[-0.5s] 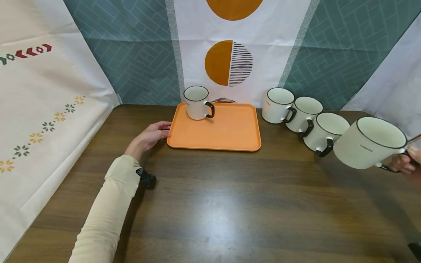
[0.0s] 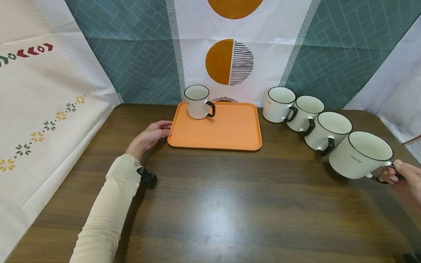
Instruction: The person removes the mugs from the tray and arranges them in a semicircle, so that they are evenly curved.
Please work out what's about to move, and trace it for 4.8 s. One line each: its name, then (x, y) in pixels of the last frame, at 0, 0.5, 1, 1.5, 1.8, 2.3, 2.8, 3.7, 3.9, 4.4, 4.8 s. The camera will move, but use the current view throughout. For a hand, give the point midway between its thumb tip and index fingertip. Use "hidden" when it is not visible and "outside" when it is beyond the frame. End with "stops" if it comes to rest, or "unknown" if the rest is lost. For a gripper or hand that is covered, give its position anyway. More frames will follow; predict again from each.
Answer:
white mug with black rim and handle: (361, 156) (350, 158) (343, 162) (334, 158) stops
right hand: (392, 169) (373, 174) (352, 184) (330, 180) (323, 177) (321, 175) (340, 165) (257, 119) (239, 117) (220, 104) (210, 104)

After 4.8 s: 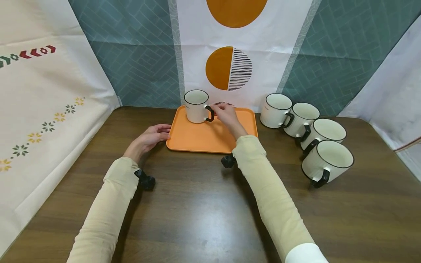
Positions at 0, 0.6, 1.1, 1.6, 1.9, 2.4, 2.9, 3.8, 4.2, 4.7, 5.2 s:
white mug with black rim and handle: (197, 107) (198, 109) (199, 112) (210, 111) (216, 110) (235, 115) (262, 131) (282, 157) (294, 163) (298, 166) (301, 168)
right hand: (209, 108) (202, 116) (201, 118) (211, 119) (220, 121) (239, 130) (264, 148) (290, 175) (301, 181) (306, 186) (307, 189)

